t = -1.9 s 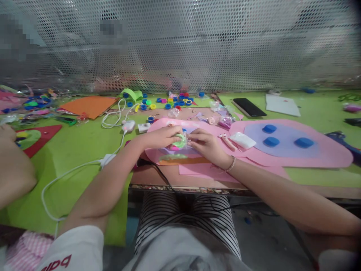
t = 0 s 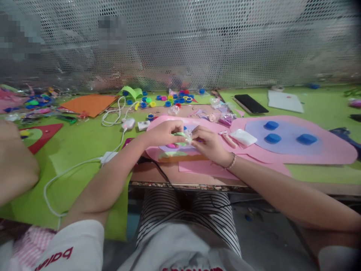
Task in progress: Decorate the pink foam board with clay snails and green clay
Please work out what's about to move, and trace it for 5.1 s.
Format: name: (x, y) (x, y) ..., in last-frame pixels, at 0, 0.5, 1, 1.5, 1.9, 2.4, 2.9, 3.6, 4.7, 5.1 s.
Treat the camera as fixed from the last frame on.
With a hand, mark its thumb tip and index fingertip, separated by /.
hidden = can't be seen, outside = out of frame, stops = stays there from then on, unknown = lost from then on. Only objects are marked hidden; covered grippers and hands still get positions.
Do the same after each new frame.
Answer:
clear plastic bag of light green clay: (182, 136) (179, 137) (159, 118) (166, 121) (165, 141) (164, 167) (169, 179) (169, 177) (169, 180) (167, 176)
left hand: (187, 140)/(178, 136) (185, 144)/(178, 139) (166, 123)/(158, 119) (171, 129)/(171, 120) (172, 151)/(179, 153) (174, 160)/(176, 161) (180, 168)/(179, 167) (177, 167)/(175, 168) (179, 171)/(182, 166) (177, 172)/(176, 170)
right hand: (189, 141)/(191, 144) (188, 144)/(189, 150) (188, 141)/(181, 143) (194, 153)/(185, 154) (190, 170)/(183, 157) (191, 173)/(184, 155) (194, 174)/(186, 161) (193, 173)/(194, 161) (194, 172)/(194, 154) (194, 176)/(188, 157)

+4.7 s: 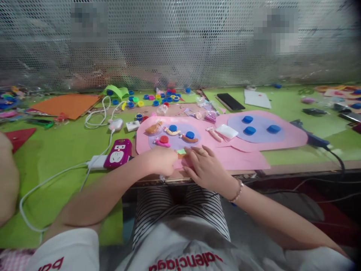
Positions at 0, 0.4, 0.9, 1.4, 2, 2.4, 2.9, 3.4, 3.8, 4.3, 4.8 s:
clear plastic bag of light green clay: (162, 178) (160, 174) (157, 172) (157, 170) (157, 169) (158, 170) (157, 170) (157, 170) (158, 170) (157, 171) (157, 165)
left hand: (172, 168)/(174, 163) (170, 169)/(168, 167) (167, 170)/(163, 170) (163, 166)/(162, 167) (163, 165)/(162, 165) (164, 166)/(161, 165) (162, 165)/(162, 165) (162, 165)/(162, 166) (164, 166)/(162, 167) (167, 169)/(164, 168) (166, 158)/(167, 161)
right hand: (185, 167)/(184, 151) (185, 171)/(178, 154) (178, 175)/(175, 153) (180, 162)/(174, 151) (179, 171)/(174, 151) (178, 171)/(176, 150) (180, 167)/(181, 147) (183, 170)/(177, 151) (175, 173)/(171, 152) (175, 158)/(169, 143) (178, 167)/(172, 151)

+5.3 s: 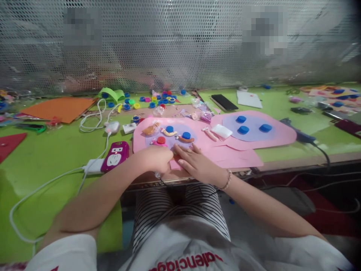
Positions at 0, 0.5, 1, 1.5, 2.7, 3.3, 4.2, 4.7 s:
clear plastic bag of light green clay: (158, 175) (158, 172) (161, 170) (160, 170) (160, 168) (159, 166) (163, 167) (160, 165)
left hand: (167, 168)/(168, 166) (166, 167)/(166, 165) (171, 163)/(172, 161) (168, 164)/(170, 162) (167, 161)/(168, 161) (167, 158)/(167, 160) (173, 157)/(176, 160) (169, 156)/(172, 157)
right hand: (180, 161)/(173, 146) (185, 162)/(178, 154) (185, 161)/(180, 151) (187, 160)/(181, 154) (181, 163)/(181, 149) (182, 162)/(179, 151) (185, 159)/(184, 153) (182, 164)/(180, 150)

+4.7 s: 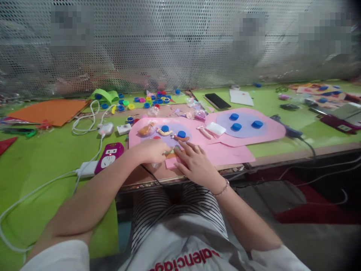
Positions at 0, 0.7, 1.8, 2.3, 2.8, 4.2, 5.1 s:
clear plastic bag of light green clay: (155, 165) (157, 167) (150, 133) (154, 135) (160, 134) (159, 122) (159, 126)
left hand: (164, 155)/(167, 157) (166, 159)/(166, 160) (154, 122)/(160, 119) (155, 120)/(156, 120) (157, 123)/(156, 118) (158, 127)/(159, 121) (160, 124)/(158, 121)
right hand: (177, 164)/(175, 150) (174, 164)/(178, 154) (179, 142)/(176, 142) (161, 135)/(157, 132) (165, 125)/(161, 127) (165, 124)/(163, 123) (170, 118)/(170, 114)

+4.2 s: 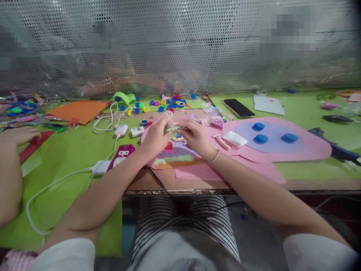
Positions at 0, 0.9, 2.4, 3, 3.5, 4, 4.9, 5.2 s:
clear plastic bag of light green clay: (172, 128) (172, 131) (170, 178) (169, 180) (169, 181) (169, 179) (168, 179) (168, 176)
left hand: (170, 132)/(171, 127) (173, 130)/(171, 127) (185, 167)/(187, 165) (185, 166)/(188, 162) (183, 167)/(188, 163) (183, 167)/(188, 163) (183, 167)/(185, 165) (181, 165)/(188, 161)
right hand: (178, 130)/(176, 129) (184, 124)/(184, 120) (202, 170)/(190, 158) (194, 177)/(190, 162) (208, 176)/(197, 160) (199, 177)/(193, 158) (201, 173)/(196, 156) (202, 174)/(196, 158)

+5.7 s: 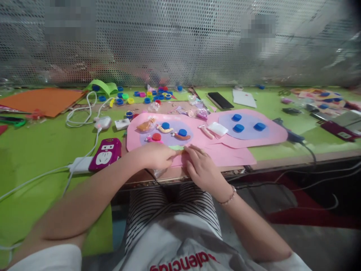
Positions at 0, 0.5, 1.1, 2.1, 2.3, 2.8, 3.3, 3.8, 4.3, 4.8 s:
clear plastic bag of light green clay: (158, 172) (158, 166) (157, 165) (157, 165) (158, 165) (159, 163) (155, 118) (163, 121) (162, 121) (164, 128)
left hand: (172, 160)/(180, 154) (171, 156)/(179, 153) (169, 155)/(178, 150) (170, 153)/(178, 150) (171, 153)/(178, 150) (171, 148)/(175, 149) (161, 117)/(156, 110) (164, 124)/(164, 117) (165, 125)/(165, 123) (169, 131)/(168, 130)
right hand: (188, 161)/(184, 148) (191, 159)/(186, 145) (184, 160)/(185, 145) (181, 161)/(180, 145) (181, 161)/(180, 146) (179, 160)/(180, 145) (173, 126)/(163, 115) (174, 122)/(169, 119) (173, 124)/(167, 123) (175, 128)/(169, 130)

